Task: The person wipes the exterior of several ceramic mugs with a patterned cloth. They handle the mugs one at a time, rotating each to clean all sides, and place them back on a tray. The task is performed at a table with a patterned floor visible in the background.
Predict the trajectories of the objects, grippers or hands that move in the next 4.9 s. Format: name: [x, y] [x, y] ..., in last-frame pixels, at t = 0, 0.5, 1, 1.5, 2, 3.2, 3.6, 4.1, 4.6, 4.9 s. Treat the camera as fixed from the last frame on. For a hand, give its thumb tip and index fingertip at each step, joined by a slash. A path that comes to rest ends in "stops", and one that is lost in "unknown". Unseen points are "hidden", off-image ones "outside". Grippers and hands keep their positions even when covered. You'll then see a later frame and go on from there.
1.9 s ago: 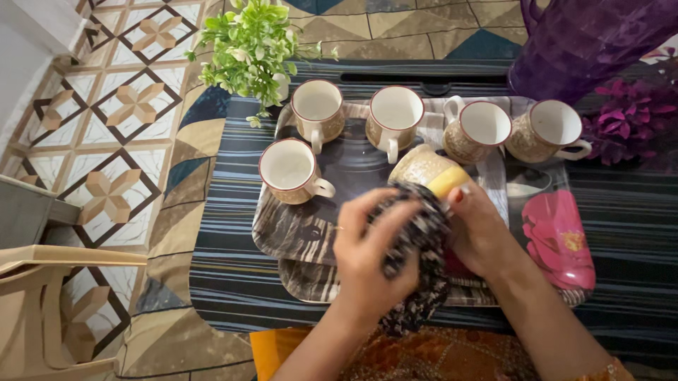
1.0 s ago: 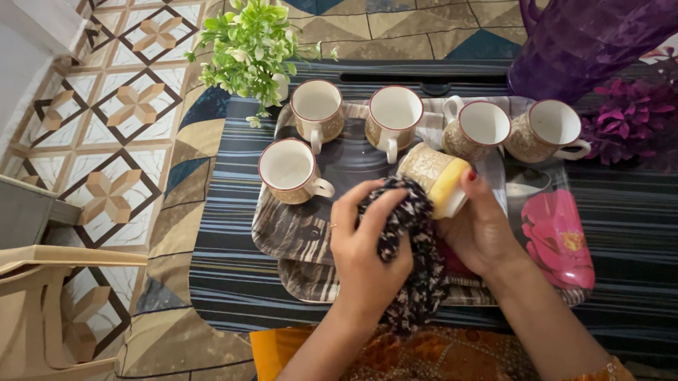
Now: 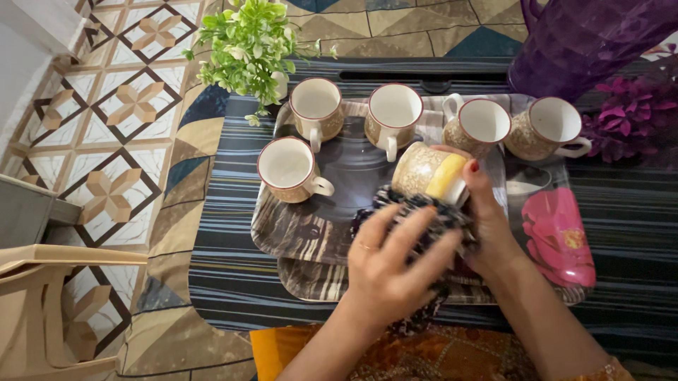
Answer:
beige patterned ceramic mug: [430, 176] [433, 174] [431, 177] [435, 184] [433, 185] [446, 174] [453, 174] [457, 175] [436, 177] [430, 184]
black and white patterned cloth: [417, 243] [420, 243] [419, 244] [409, 248] [409, 246] [418, 248] [417, 249] [410, 245] [420, 246] [404, 245]
left hand: [439, 251]/[455, 229] [437, 256]/[458, 232] [441, 249]/[458, 229] [399, 226]/[399, 187] [399, 225]/[397, 183] [408, 242]/[413, 197] [407, 237]/[409, 193] [399, 225]/[398, 186] [438, 268]/[457, 239] [390, 222]/[383, 184]
right hand: [478, 161]/[433, 150] [481, 161]/[433, 159] [481, 160]/[432, 159] [471, 169]/[437, 151] [458, 174]/[437, 155] [482, 159]/[448, 142] [499, 160]/[461, 139] [515, 158]/[457, 139] [473, 169]/[431, 164] [452, 173]/[420, 165]

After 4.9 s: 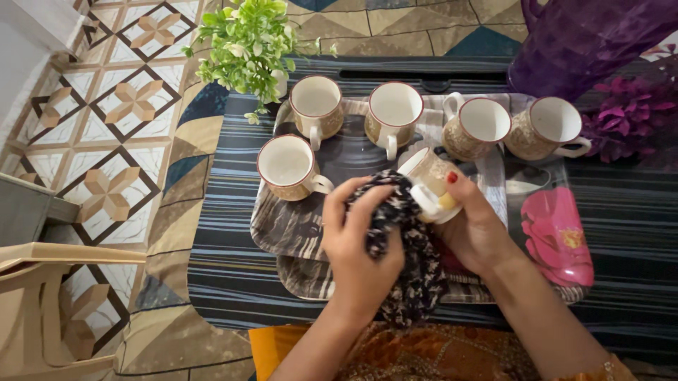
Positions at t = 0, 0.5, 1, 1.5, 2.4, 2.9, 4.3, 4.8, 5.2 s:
beige patterned ceramic mug: [431, 184] [436, 180] [438, 181] [443, 176] [444, 173] [449, 173] [448, 181] [442, 179] [439, 179]
black and white patterned cloth: [405, 246] [407, 249] [411, 251] [416, 250] [416, 246] [422, 246] [413, 252] [415, 252] [414, 245]
left hand: [391, 222]/[384, 184] [400, 225]/[397, 187] [401, 229]/[400, 188] [413, 246]/[420, 203] [426, 264]/[438, 224] [425, 263]/[438, 217] [400, 231]/[402, 195] [417, 247]/[423, 210] [431, 266]/[448, 229]
right hand: [453, 173]/[421, 165] [475, 161]/[429, 156] [474, 162]/[432, 149] [466, 174]/[436, 158] [466, 181]/[438, 159] [478, 174]/[444, 149] [474, 182]/[439, 157] [459, 185]/[431, 155] [459, 186]/[434, 151]

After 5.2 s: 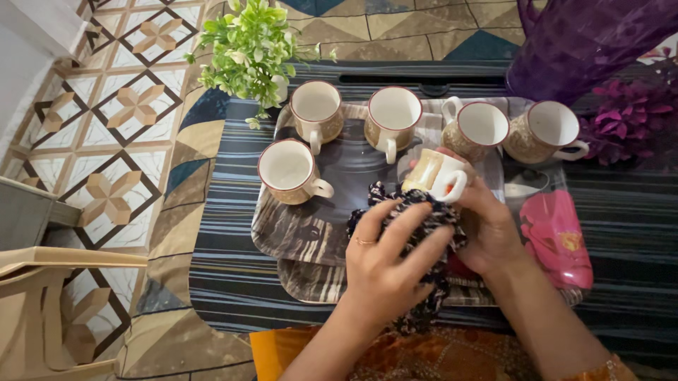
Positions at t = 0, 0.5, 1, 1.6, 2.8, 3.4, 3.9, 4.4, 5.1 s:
beige patterned ceramic mug: [439, 179] [443, 185] [438, 181] [437, 182] [452, 193] [447, 195] [439, 193] [447, 198] [450, 196]
left hand: [431, 266]/[447, 229] [407, 242]/[412, 202] [415, 251]/[427, 217] [430, 272]/[446, 237] [426, 262]/[440, 222] [406, 241]/[409, 199] [402, 235]/[400, 194] [405, 228]/[402, 187] [428, 269]/[443, 231]
right hand: [459, 186]/[434, 151] [488, 191]/[438, 154] [474, 190]/[437, 155] [503, 170]/[425, 161] [511, 156]/[437, 143] [481, 162]/[437, 151] [490, 184]/[435, 150] [469, 179]/[429, 163] [474, 179]/[434, 169]

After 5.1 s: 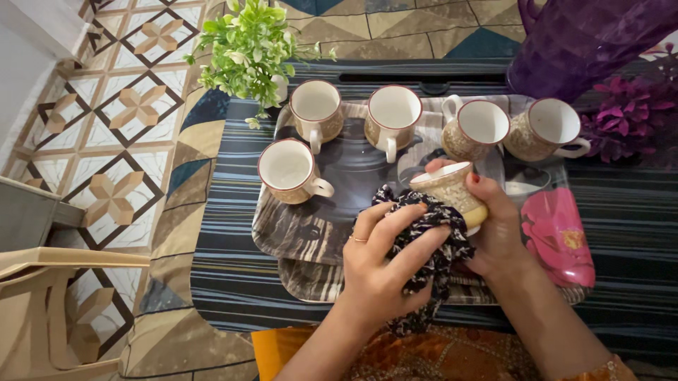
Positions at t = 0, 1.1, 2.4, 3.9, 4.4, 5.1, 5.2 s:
left hand: [427, 269]/[442, 230] [426, 265]/[438, 224] [397, 225]/[394, 185] [420, 249]/[426, 202] [426, 262]/[439, 213] [408, 237]/[411, 192] [422, 247]/[434, 206]
right hand: [473, 179]/[433, 169] [477, 165]/[436, 166] [450, 187]/[424, 150] [458, 174]/[438, 147] stops

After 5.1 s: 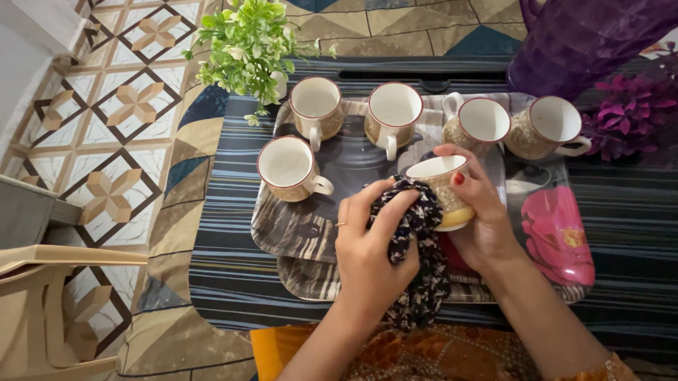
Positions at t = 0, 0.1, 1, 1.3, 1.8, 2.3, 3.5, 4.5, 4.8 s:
beige patterned ceramic mug: [442, 192] [441, 189] [434, 199] [439, 187] [450, 189] [445, 185] [437, 210] [416, 208] [415, 211]
black and white patterned cloth: [414, 251] [418, 250] [403, 255] [416, 251] [415, 252] [401, 248] [403, 279] [390, 290] [388, 287]
left hand: [408, 238]/[411, 193] [422, 248]/[434, 206] [393, 231]/[387, 188] [418, 258]/[428, 215] [409, 245]/[413, 201] [392, 226]/[368, 176] [420, 237]/[408, 204] [409, 221]/[392, 213] [409, 213]/[397, 210]
right hand: [459, 177]/[440, 149] [459, 172]/[440, 148] [455, 188]/[414, 157] [467, 172]/[432, 151] [481, 174]/[428, 157] [443, 223]/[431, 153] [439, 229]/[401, 191] [404, 228]/[388, 208] [409, 224]/[391, 199]

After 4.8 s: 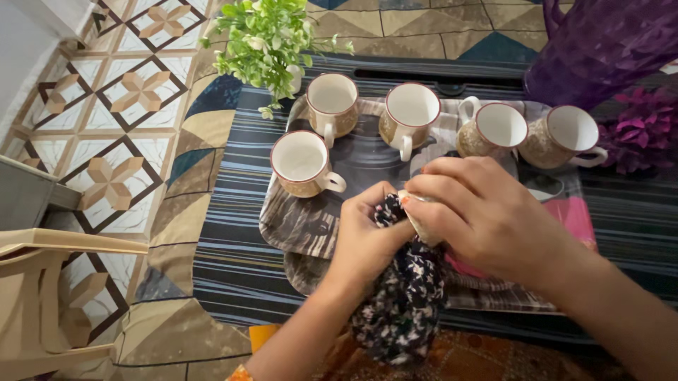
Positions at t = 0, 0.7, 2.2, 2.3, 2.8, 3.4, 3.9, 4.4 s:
beige patterned ceramic mug: [434, 212] [469, 206] [457, 177] [453, 179] [443, 180] [438, 182] stops
black and white patterned cloth: [402, 288] [389, 245] [426, 242] [427, 247] [418, 253] [420, 251] [418, 250] [424, 251]
left hand: [426, 214]/[413, 211] [381, 187]/[362, 163] [436, 262]/[453, 215] [447, 259]/[465, 212] [421, 255]/[433, 197] [428, 265]/[442, 215] [433, 265]/[449, 222] [438, 273]/[463, 235]
right hand: [427, 225]/[411, 199] [454, 250]/[464, 163] [498, 146]/[451, 153] [489, 147]/[445, 152] [475, 152]/[438, 156] [465, 158]/[430, 162] [466, 164]/[427, 168] [478, 161]/[426, 167]

